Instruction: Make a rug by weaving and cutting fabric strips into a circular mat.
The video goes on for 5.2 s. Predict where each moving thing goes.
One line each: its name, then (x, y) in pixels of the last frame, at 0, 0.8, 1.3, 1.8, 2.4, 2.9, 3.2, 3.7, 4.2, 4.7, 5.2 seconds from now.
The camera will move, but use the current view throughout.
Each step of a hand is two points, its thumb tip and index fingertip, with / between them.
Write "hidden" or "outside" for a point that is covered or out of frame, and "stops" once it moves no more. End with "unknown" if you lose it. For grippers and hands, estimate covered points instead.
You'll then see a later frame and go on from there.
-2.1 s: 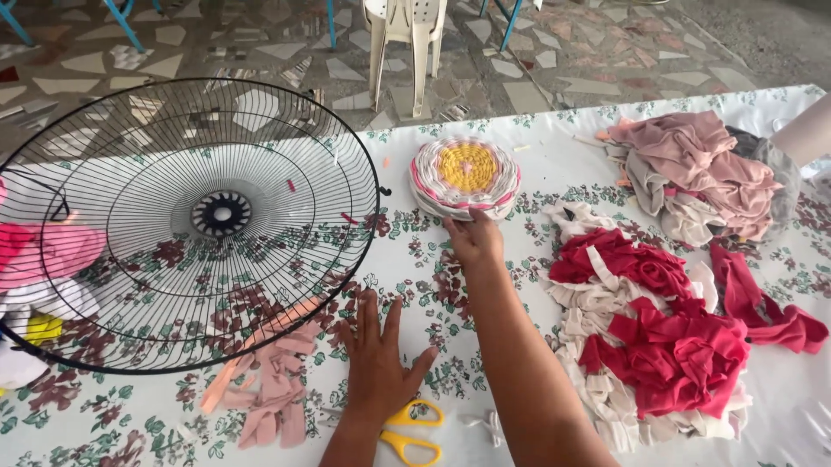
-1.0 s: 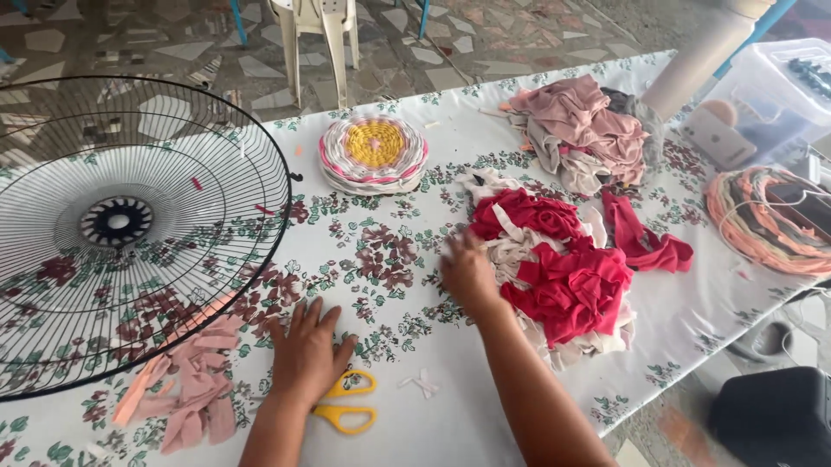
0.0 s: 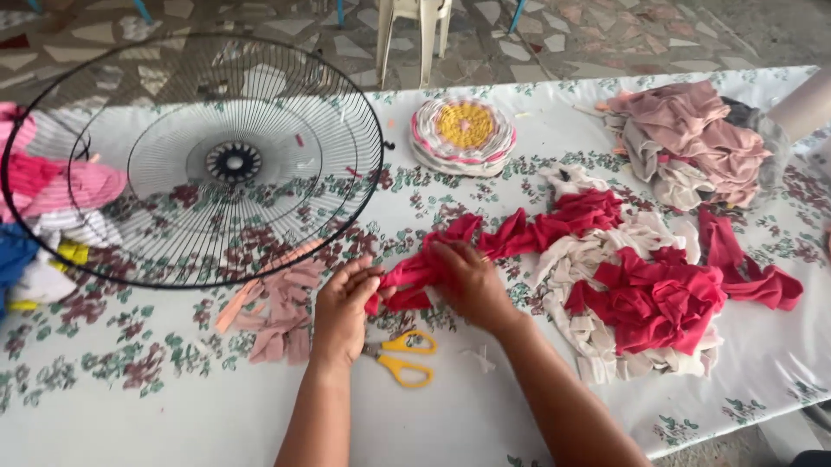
long red fabric strip: (396, 279) (401, 279) (409, 278) (392, 275) (323, 296) (246, 262) (273, 318) (279, 323) stops
bunch of red fabric strips: (526, 232) (528, 238) (528, 238) (528, 238) (511, 245) (558, 229) (550, 234) stops
left hand: (377, 280)/(368, 258) (378, 282)/(369, 255) (401, 275)/(398, 263) (370, 272)/(361, 262) (262, 266)/(253, 256) (223, 243)/(222, 241) (386, 271)/(378, 257) (392, 267)/(379, 247) (396, 283)/(391, 277) (409, 291)/(405, 289) (408, 294)/(406, 290)
right hand: (433, 281)/(429, 244) (432, 278)/(426, 270) (398, 290)/(403, 275) (403, 277)/(402, 245) (432, 246)/(435, 243) (491, 246)/(495, 233) (382, 292)/(377, 255) (401, 278)/(404, 260) (411, 282)/(406, 266) (418, 283)/(413, 277) (416, 284)/(419, 282)

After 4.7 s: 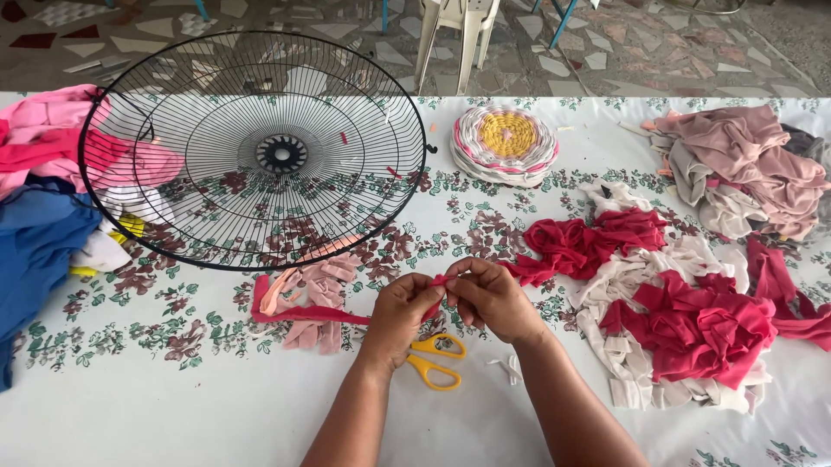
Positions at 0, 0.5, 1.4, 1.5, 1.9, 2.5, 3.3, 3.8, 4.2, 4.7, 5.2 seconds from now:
yellow-handled scissors: (426, 359) (426, 359) (426, 359) (426, 359) (426, 359) (424, 363) (500, 307) (482, 268) (477, 270) (470, 291) (464, 282)
long red fabric strip: (322, 314) (320, 312) (317, 317) (319, 317) (317, 316) (312, 317) (304, 317) (320, 316) stops
left hand: (443, 292)/(439, 289) (442, 294)/(440, 290) (444, 303)/(445, 284) (441, 300)/(440, 282) (441, 291)/(437, 282) (411, 274)/(408, 272) (389, 264)/(387, 261) (445, 295)/(442, 287) (448, 298)/(442, 280) (437, 280)/(432, 277) (438, 298)/(426, 259)
right hand: (453, 284)/(448, 277) (452, 285)/(454, 283) (449, 291)/(441, 275) (448, 290)/(442, 270) (444, 286)/(445, 266) (440, 358)/(440, 331) (499, 319)/(485, 278) (453, 282)/(462, 261) (450, 287)/(458, 264) (451, 304)/(457, 279) (448, 306)/(450, 276)

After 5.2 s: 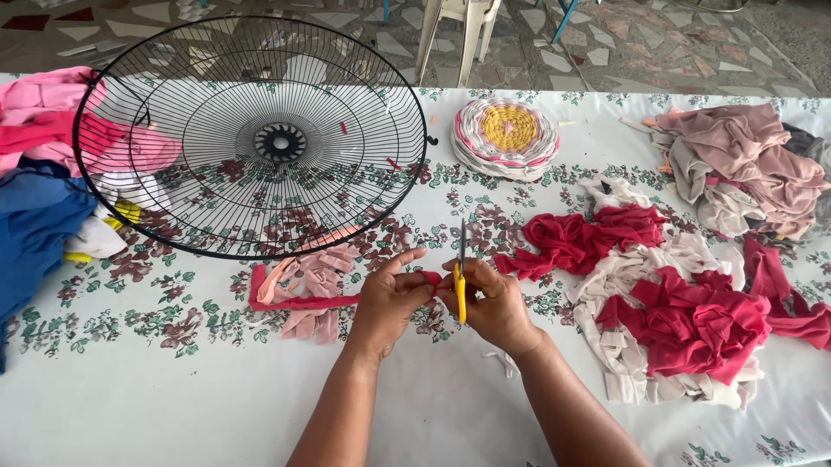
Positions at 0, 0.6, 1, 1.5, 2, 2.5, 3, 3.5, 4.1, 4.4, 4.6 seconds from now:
yellow-handled scissors: (461, 275) (470, 269) (471, 262) (463, 275) (463, 274) (466, 270) (467, 267) (472, 261) (442, 313) (431, 316) (433, 316)
long red fabric strip: (314, 304) (315, 303) (315, 303) (312, 302) (313, 301) (313, 304) (315, 304) (312, 303) (302, 309) stops
left hand: (435, 291)/(423, 252) (434, 290)/(416, 248) (433, 288)/(419, 251) (426, 277)/(414, 250) (425, 276)/(410, 243) (426, 278)/(410, 243) (430, 282)/(413, 245) (433, 289)/(408, 239) (402, 270)/(375, 239) (399, 270)/(369, 243) (397, 271)/(368, 247)
right hand: (444, 300)/(447, 269) (443, 288)/(454, 256) (442, 290)/(450, 258) (438, 293)/(450, 259) (438, 298)/(444, 264) (438, 302)/(443, 264) (441, 294)/(449, 258) (441, 289)/(452, 256) (425, 330)/(426, 324) (418, 340)/(423, 324) (418, 339)/(423, 322)

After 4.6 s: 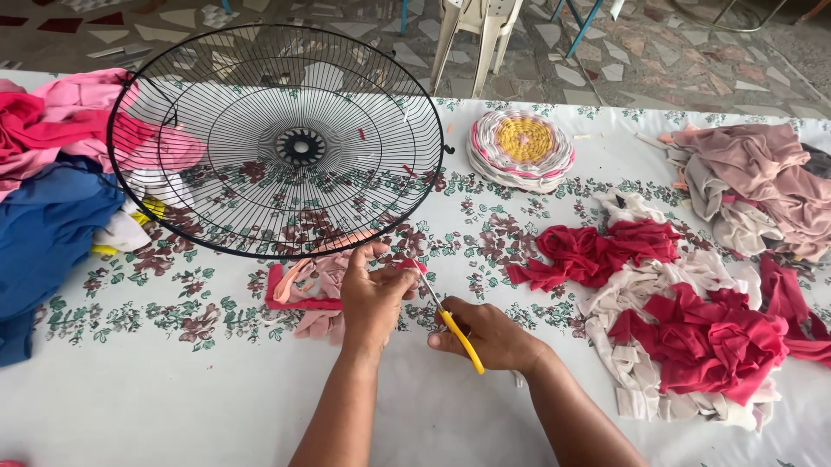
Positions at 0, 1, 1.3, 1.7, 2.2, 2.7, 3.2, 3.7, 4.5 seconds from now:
yellow-handled scissors: (448, 319) (438, 318) (437, 318) (438, 319) (479, 298) (471, 322) stops
left hand: (413, 274)/(385, 249) (414, 277)/(383, 258) (413, 277)/(383, 258) (409, 277)/(380, 259) (406, 275)/(402, 259) (432, 285)/(433, 279) (431, 282)/(426, 271) (438, 287)/(425, 268) (445, 284)/(443, 282)
right hand: (432, 341)/(436, 325) (422, 332)/(425, 319) (422, 334)/(425, 320) (419, 336)/(425, 325) (487, 328)/(484, 291) (440, 309)/(435, 279) (449, 302)/(442, 293) (450, 295)/(444, 294) (451, 292)/(450, 288)

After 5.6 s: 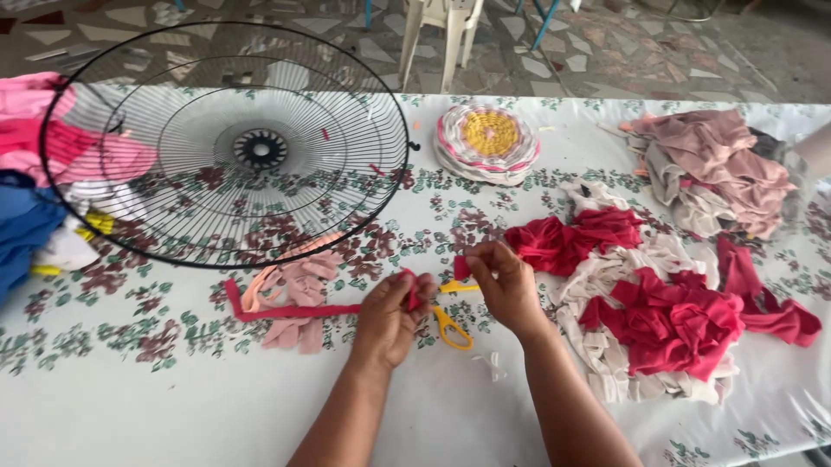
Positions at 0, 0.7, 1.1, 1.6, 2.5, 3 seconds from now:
red fabric strip: (464, 266) (434, 283) (435, 283) (443, 285) (432, 284) (431, 287)
left hand: (406, 277)/(409, 278) (421, 284)/(417, 283) stops
right hand: (467, 263)/(466, 257) (441, 291)/(431, 276) (445, 285)/(438, 275) (435, 300)/(433, 285) (441, 288)/(434, 286) (439, 294)/(438, 293)

